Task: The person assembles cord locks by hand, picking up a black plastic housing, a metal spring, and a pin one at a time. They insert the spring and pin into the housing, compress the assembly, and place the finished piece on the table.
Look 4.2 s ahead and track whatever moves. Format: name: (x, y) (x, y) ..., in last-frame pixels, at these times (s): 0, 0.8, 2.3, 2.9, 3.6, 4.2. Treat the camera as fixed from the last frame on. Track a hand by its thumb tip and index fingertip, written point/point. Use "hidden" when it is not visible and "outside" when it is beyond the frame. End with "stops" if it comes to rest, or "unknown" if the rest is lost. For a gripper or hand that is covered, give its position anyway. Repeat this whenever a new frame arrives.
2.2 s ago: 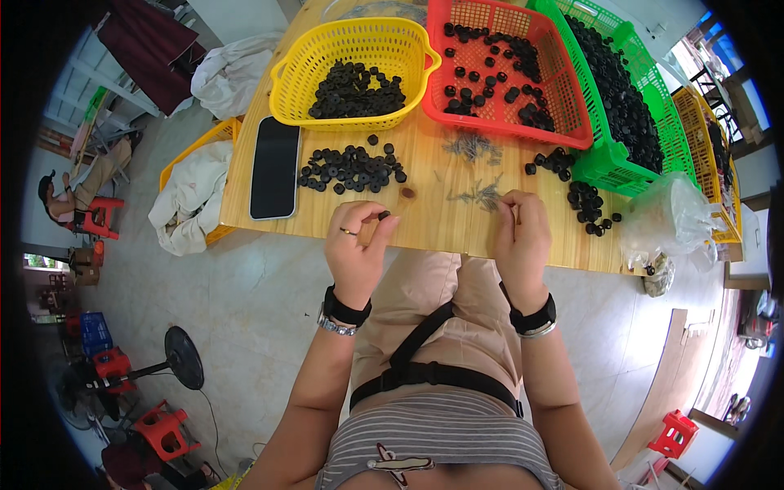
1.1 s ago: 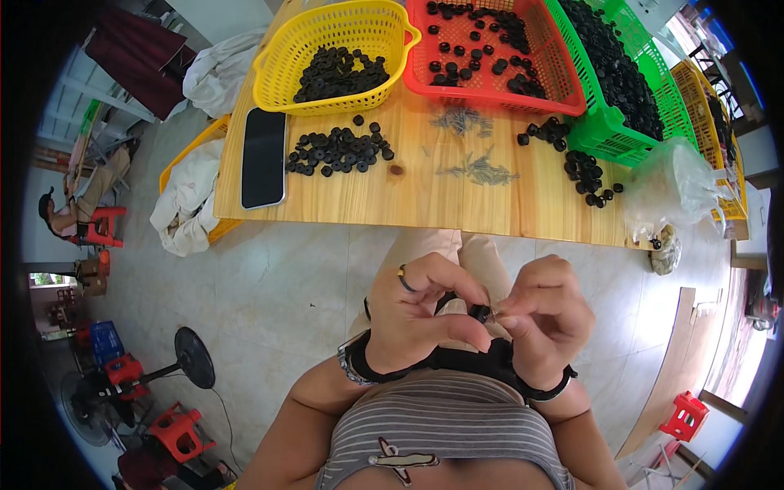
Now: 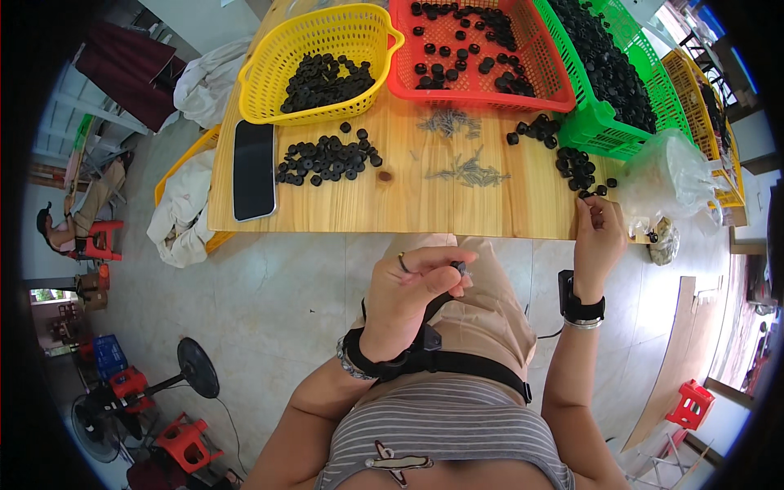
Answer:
black cord lock plunger: (458, 267) (468, 304) (486, 329) stops
small metal spring: (467, 273) (483, 308) hidden hidden hidden hidden
black cord lock housing: (584, 195) (511, 301) (494, 326) (484, 329) stops
left hand: (455, 278)/(468, 262) (467, 324)/(475, 288) (487, 354)/(481, 323) (482, 345)/(499, 306) (471, 357)/(501, 328) (474, 343)/(484, 337)
right hand: (585, 207)/(591, 205) (507, 318)/(511, 285) (498, 352)/(505, 307) (479, 352)/(490, 316) (474, 356)/(486, 316) (470, 358)/(485, 321)

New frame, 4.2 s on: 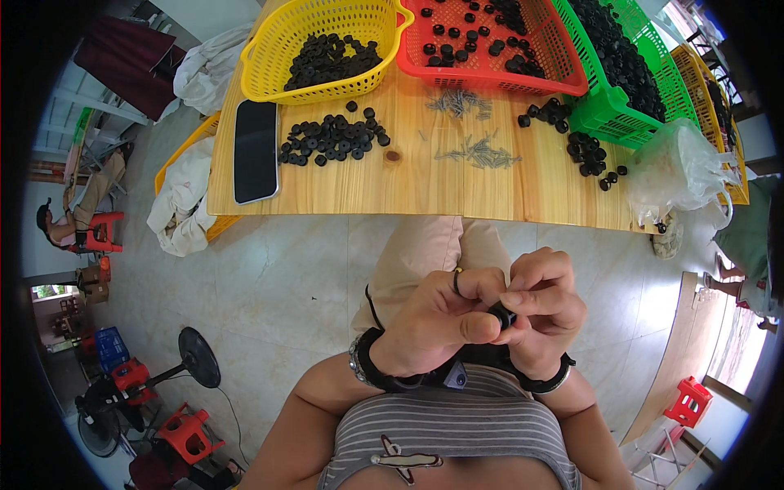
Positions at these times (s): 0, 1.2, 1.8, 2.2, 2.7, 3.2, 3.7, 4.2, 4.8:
black cord lock plunger: hidden hidden hidden hidden hidden (498, 282) (498, 289) (493, 273) (495, 264)
small metal spring: hidden hidden hidden hidden hidden (512, 285) (510, 291) (506, 274) (506, 264)
left hand: (491, 330)/(499, 323) (391, 187)/(383, 168) (394, 162)/(390, 148) (397, 168)/(395, 157) (426, 220)/(428, 203) (489, 298)/(490, 264) (489, 304)/(490, 272) (482, 283)/(479, 265) (485, 278)/(486, 254)
right hand: (485, 345)/(502, 306) (568, 179)/(574, 159) (518, 192)/(516, 179) (484, 175)/(485, 171) (514, 202)/(515, 186) (513, 296)/(523, 280) (506, 303)/(517, 285) (495, 309)/(506, 241) (588, 182)/(592, 178)

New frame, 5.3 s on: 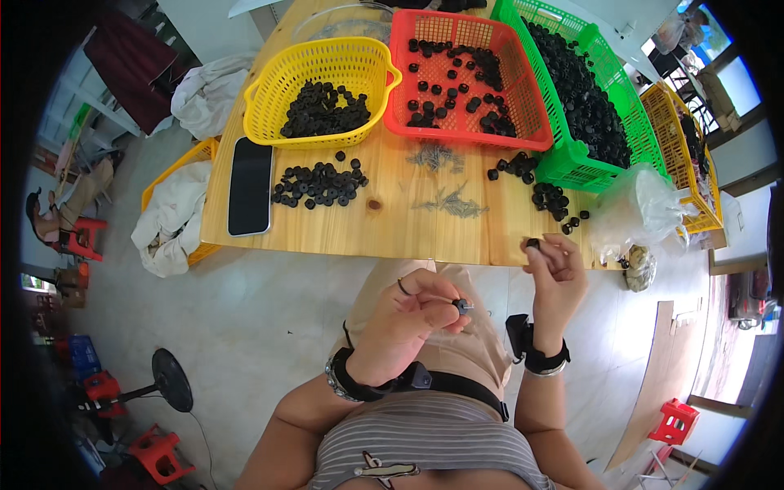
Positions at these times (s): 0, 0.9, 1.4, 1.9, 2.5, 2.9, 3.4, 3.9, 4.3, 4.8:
black cord lock plunger: (459, 306) (470, 329) (471, 339) (472, 335) (470, 337) (473, 355) hidden hidden hidden hidden
small metal spring: (469, 307) (482, 329) (479, 334) hidden hidden hidden hidden hidden hidden hidden
black cord lock housing: (533, 244) (500, 305) (486, 325) (483, 330) (475, 337) (477, 355) (470, 375) hidden hidden hidden
left hand: (450, 316)/(451, 295) (466, 347)/(461, 318) (475, 357)/(467, 336) (470, 357)/(460, 329) (472, 365)/(475, 334) (472, 376)/(469, 347) (476, 384)/(465, 355) (437, 272)/(428, 268) (355, 210)/(341, 201) (357, 214)/(346, 208)
right hand: (532, 252)/(543, 244) (511, 324)/(502, 292) (496, 348)/(489, 309) (485, 352)/(489, 319) (469, 359)/(474, 331) (482, 373)/(477, 352) (477, 392)/(468, 371) (618, 147)/(623, 128) (513, 224)/(511, 213) (435, 222)/(433, 214)

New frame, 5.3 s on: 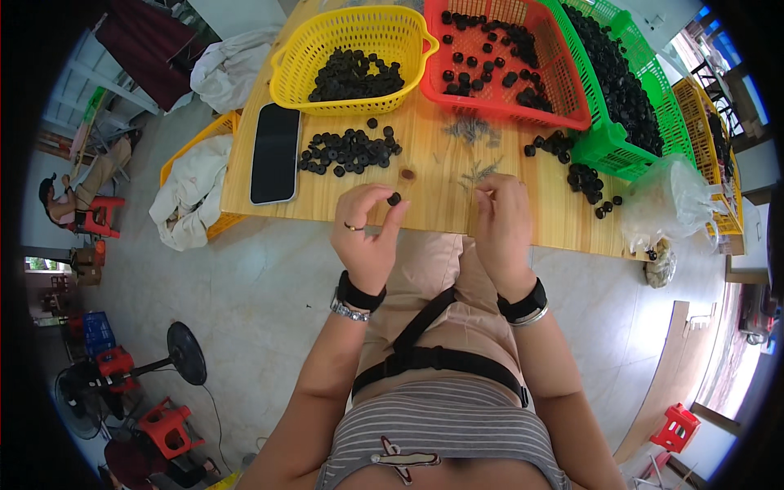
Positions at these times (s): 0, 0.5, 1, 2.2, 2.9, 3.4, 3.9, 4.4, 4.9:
black cord lock plunger: (393, 198) (481, 269) (490, 296) (486, 272) (487, 277) (511, 298) (513, 295) (509, 295) (507, 300)
small metal spring: hidden (500, 271) (502, 298) (498, 273) (496, 279) (521, 296) (521, 289) hidden hidden
black cord lock housing: hidden hidden hidden (555, 213) (558, 210) (535, 271) (525, 284) (518, 289) (512, 296)
left hand: (404, 206)/(390, 198) (480, 280)/(478, 252) (489, 314)/(489, 286) (486, 292)/(486, 264) (488, 297)/(488, 271) (504, 318)/(504, 290) (506, 315)/(498, 295) (504, 315)/(495, 294) (508, 321)/(489, 295)
right hand: (480, 199)/(482, 195) (504, 285)/(511, 268) (511, 300)/(517, 290) (562, 216)/(568, 211) (557, 221)/(563, 210) (547, 284)/(537, 250) (534, 301)/(531, 267) (519, 307)/(519, 275) (523, 311)/(517, 282)

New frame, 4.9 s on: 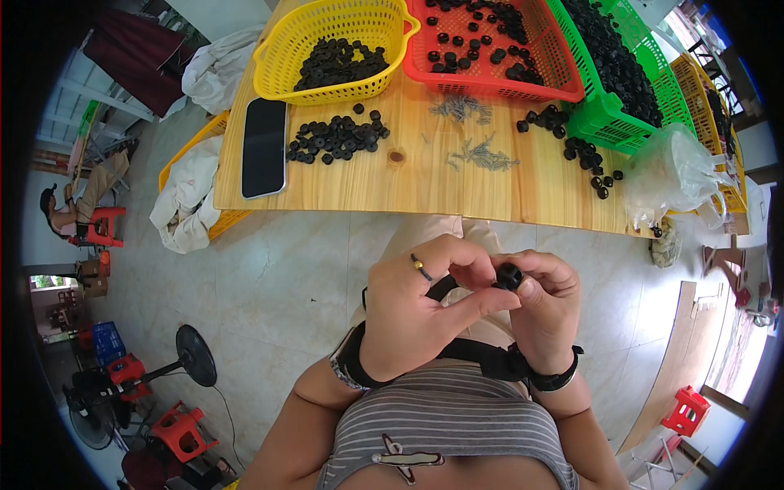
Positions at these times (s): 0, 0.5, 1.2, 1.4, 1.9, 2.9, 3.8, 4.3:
black cord lock plunger: (503, 279) (497, 285) (492, 291) hidden hidden hidden hidden hidden
black cord lock housing: (510, 276) (502, 285) (496, 291) (497, 273) hidden hidden hidden hidden
black cord lock plunger: hidden hidden hidden hidden hidden (385, 146) (391, 171) (429, 196)
left hand: (506, 302)/(484, 274) (503, 317)/(506, 255) (510, 315)/(502, 276) (507, 310)/(498, 252) (379, 157)/(369, 138) (383, 159)/(376, 149) (394, 186)/(381, 176) (433, 211)/(423, 192)
right hand: (522, 291)/(514, 261) (507, 296)/(501, 274) (512, 305)/(496, 282) (504, 284)/(493, 263) (637, 101)/(652, 86) (463, 171)/(467, 168) (481, 156)/(480, 146) (489, 146)/(488, 136)

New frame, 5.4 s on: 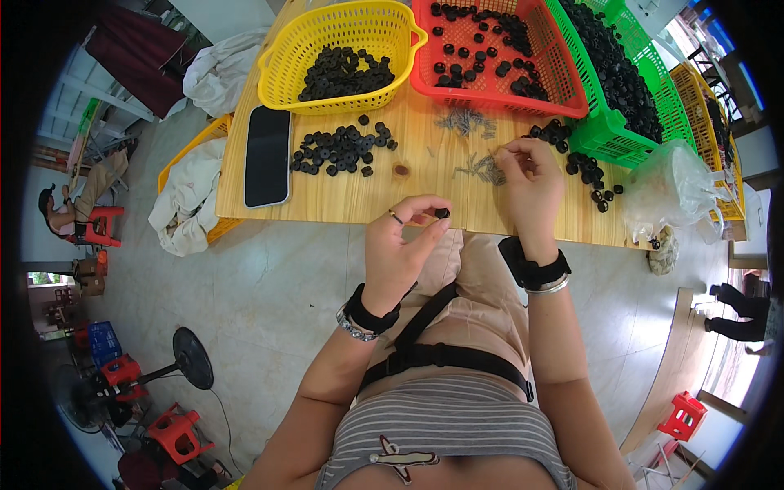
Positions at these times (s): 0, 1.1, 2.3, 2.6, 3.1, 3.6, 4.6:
black cord lock plunger: (442, 213) (493, 291) (485, 256) (498, 269) (514, 292) (512, 285) (504, 285)
small metal spring: (497, 149) (505, 288) (493, 258) (509, 270) (521, 285) hidden hidden
black cord lock housing: (597, 195) (597, 195) (601, 200) (549, 255) (525, 274) (522, 277) (511, 283)
left hand: (443, 227)/(444, 209) (479, 305)/(494, 281) (477, 277)/(480, 247) (490, 286)/(495, 258) (501, 309)/(508, 283) (500, 304)/(508, 278) (514, 314)/(521, 272)
right hand: (508, 159)/(510, 153) (509, 293)/(523, 282) (595, 207)/(605, 204) (553, 267)/(555, 240) (537, 286)/(525, 256) (526, 294)/(520, 260) (511, 301)/(507, 274)

